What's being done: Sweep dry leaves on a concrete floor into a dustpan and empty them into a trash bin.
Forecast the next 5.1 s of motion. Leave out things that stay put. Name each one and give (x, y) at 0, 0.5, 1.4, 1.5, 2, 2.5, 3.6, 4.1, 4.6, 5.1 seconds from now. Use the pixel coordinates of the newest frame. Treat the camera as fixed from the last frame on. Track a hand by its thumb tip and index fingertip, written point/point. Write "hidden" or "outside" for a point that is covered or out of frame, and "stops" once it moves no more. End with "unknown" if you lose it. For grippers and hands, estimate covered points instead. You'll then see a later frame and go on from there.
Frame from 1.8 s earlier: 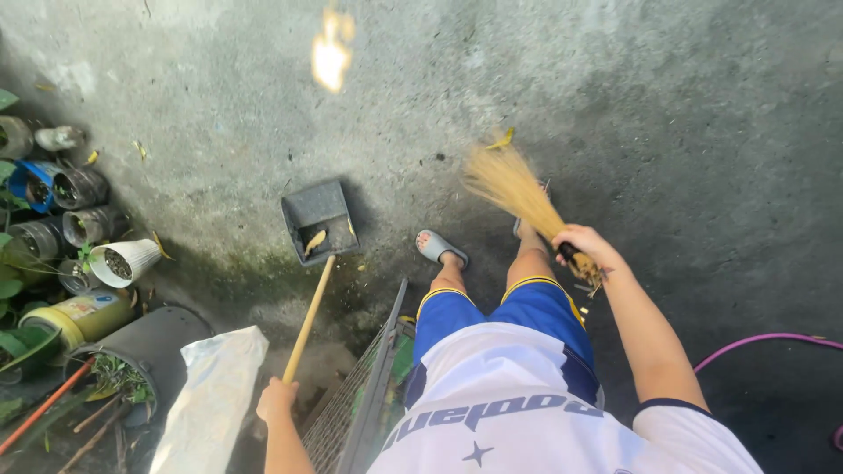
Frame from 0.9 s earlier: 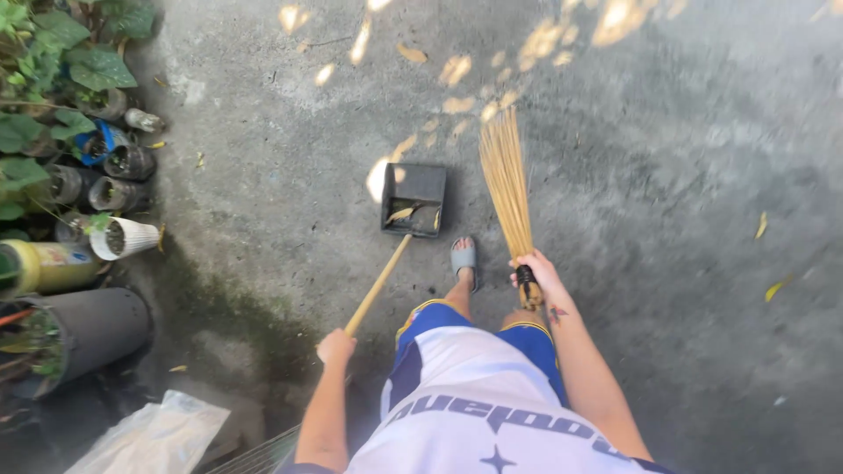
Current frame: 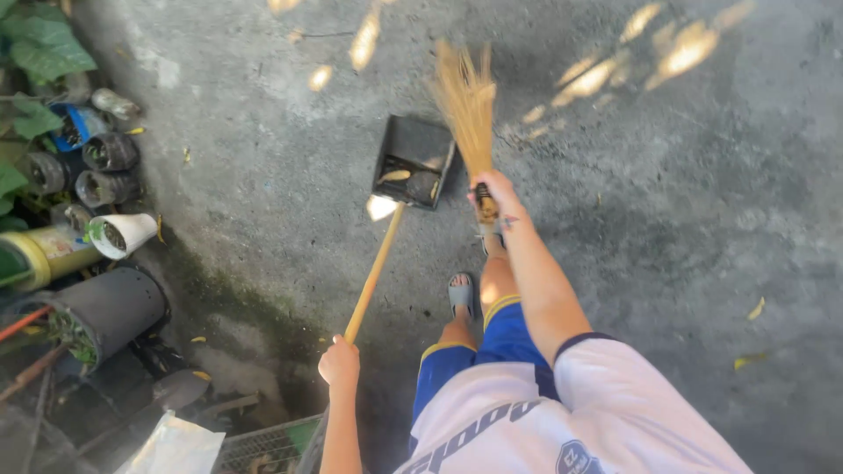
straw stick broom: (473, 138) (619, 118) outside outside outside outside outside outside outside outside
black dustpan with long wooden handle: (414, 165) (479, 81) outside outside outside outside outside outside outside outside
left hand: (354, 344)/(339, 346) (349, 250)/(333, 249) (461, 71)/(448, 76) (497, 58)/(489, 66) outside outside outside outside outside outside
right hand: (477, 179)/(476, 180) (599, 181)/(597, 171) outside outside outside outside outside outside outside outside

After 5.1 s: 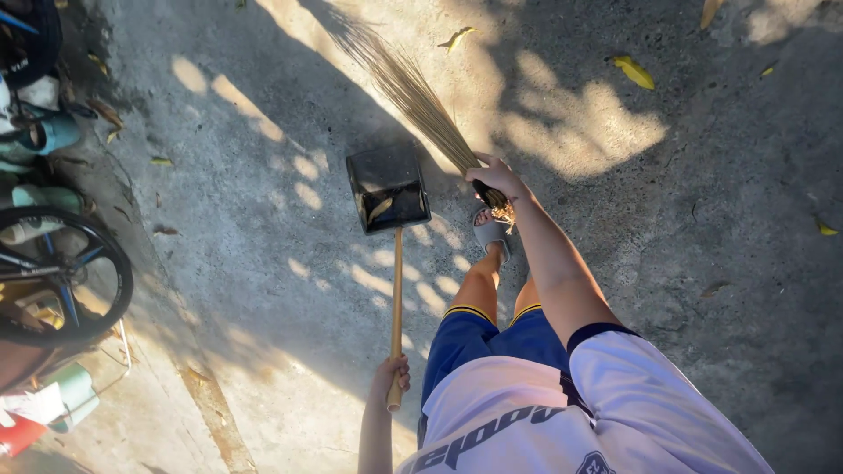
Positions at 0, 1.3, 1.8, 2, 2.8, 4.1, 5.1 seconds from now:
straw stick broom: (432, 118) outside (813, 12) outside outside outside outside
black dustpan with long wooden handle: (389, 190) (669, 47) (761, 6) outside outside outside outside
left hand: (405, 357)/(404, 355) (572, 262)/(568, 258) (616, 201)/(611, 201) (658, 157)/(650, 157) (741, 98)/(737, 96) (782, 202)/(772, 210) (682, 76)/(669, 81)
right hand: (471, 177)/(472, 155) outside/(834, 32) (784, 35)/(769, 47) (822, 31)/(814, 38) outside outside outside

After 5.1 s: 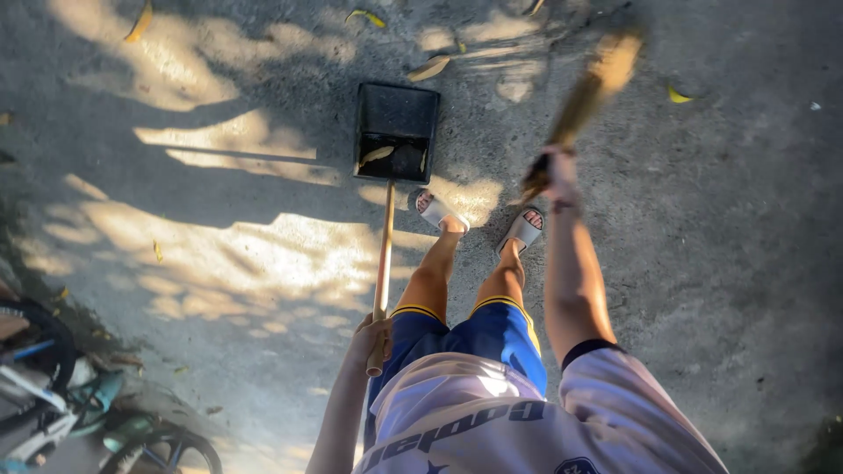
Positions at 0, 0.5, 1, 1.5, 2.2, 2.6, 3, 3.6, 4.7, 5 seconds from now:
straw stick broom: (577, 112) (698, 121) (696, 41) (710, 49) (729, 37) outside outside outside outside outside
black dustpan with long wooden handle: (396, 134) (488, 54) outside (518, 3) (397, 77) (371, 41) (288, 7) (307, 42) (324, 67) (330, 72)
left hand: (388, 317)/(386, 316) (427, 272)/(427, 277) (498, 219)/(510, 213) (507, 249)/(504, 247) (457, 273)/(454, 272) (416, 230)/(416, 235) (417, 204)/(421, 198) (515, 167)/(513, 156) (525, 160)/(526, 150) (532, 148)/(536, 147)
right hand: (551, 142)/(547, 149) (645, 147)/(658, 150) (667, 112)/(662, 101) (663, 63)/(652, 76) (671, 50)/(666, 62) outside outside outside outside outside

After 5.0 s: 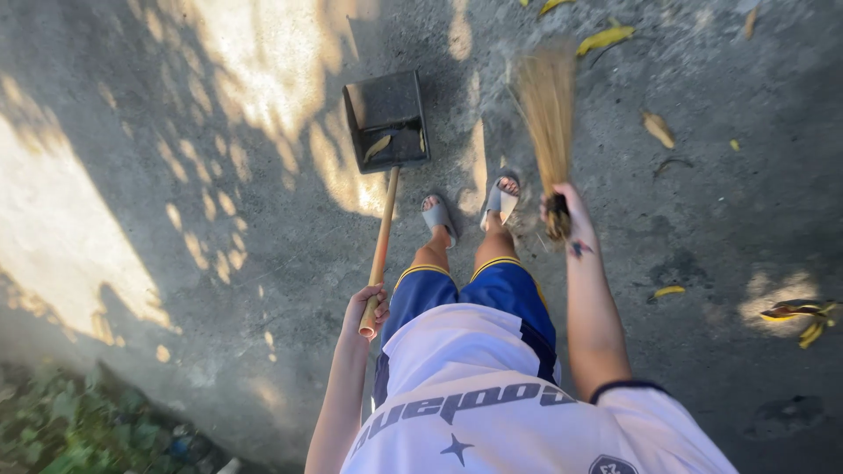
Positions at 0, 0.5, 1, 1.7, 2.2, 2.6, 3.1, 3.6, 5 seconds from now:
straw stick broom: (551, 142) (504, 40) (626, 85) outside outside outside outside outside outside
black dustpan with long wooden handle: (387, 124) (410, 87) (377, 34) outside outside outside outside outside outside
left hand: (377, 284)/(381, 284) (385, 244)/(385, 248) (359, 217)/(361, 220) (263, 101)/(262, 108) outside outside outside outside outside
right hand: (557, 183)/(550, 189) (505, 107)/(503, 103) (589, 132)/(579, 136) outside outside outside outside outside outside

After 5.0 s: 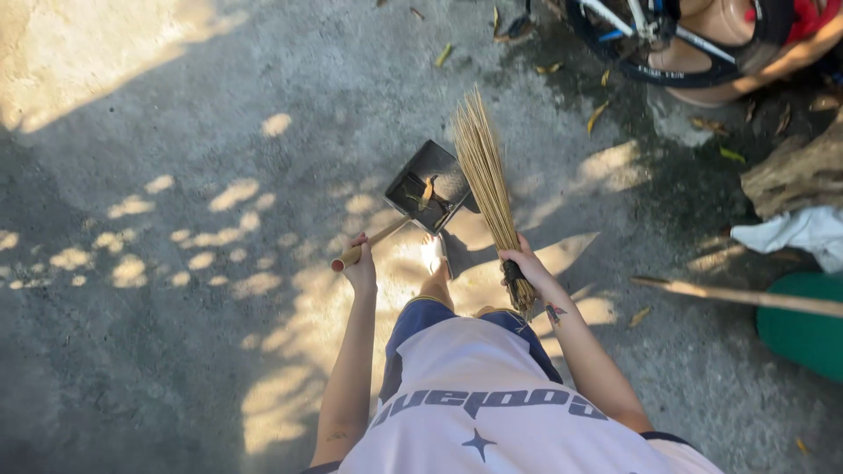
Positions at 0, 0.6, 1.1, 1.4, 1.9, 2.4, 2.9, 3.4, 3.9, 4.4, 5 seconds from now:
straw stick broom: (491, 198) (465, 40) (398, 21) outside outside outside outside outside outside outside outside
black dustpan with long wooden handle: (431, 188) (365, 7) outside outside outside outside outside outside outside outside outside
left hand: (366, 245)/(365, 243) (336, 63)/(334, 56) outside outside outside outside outside outside outside outside outside
right hand: (499, 259)/(505, 239) (463, 78)/(467, 78) (409, 47)/(409, 54) (413, 24)/(422, 24) outside/(357, 1) outside outside outside outside outside outside

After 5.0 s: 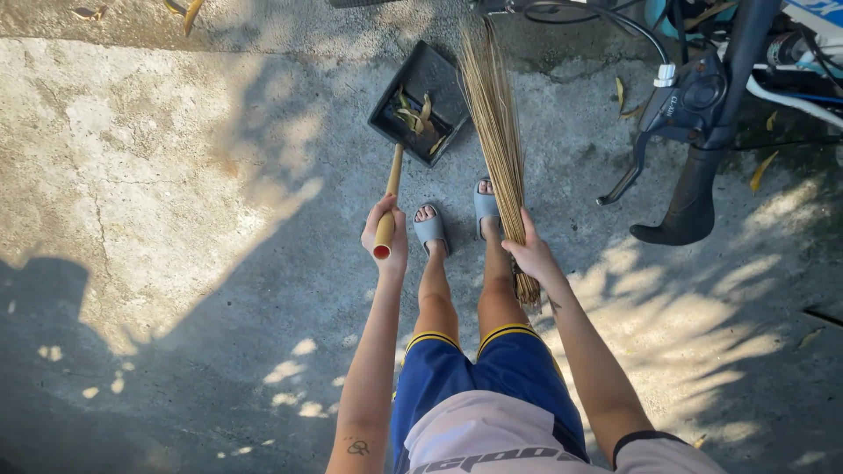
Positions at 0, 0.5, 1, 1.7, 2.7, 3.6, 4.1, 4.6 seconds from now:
straw stick broom: (502, 158) (542, 134) (527, 119) (619, 109) (659, 112) (624, 110) (628, 120) (644, 198)
black dustpan with long wooden handle: (420, 105) (452, 103) (502, 121) (591, 145) (630, 128) (623, 132) stops
left hand: (395, 206)/(392, 196) (403, 214)/(404, 203) (414, 230)/(417, 221) (481, 242)/(484, 234) (522, 232)/(525, 223) (532, 228)/(531, 219) (521, 231)/(523, 219) (504, 235)/(508, 223)
right hand: (504, 236)/(523, 198) (538, 206)/(559, 174) (536, 204)/(550, 164) (599, 198)/(619, 166) (625, 161)/(652, 137) (602, 184)/(617, 160) (617, 204)/(633, 169) (633, 278)/(653, 249)

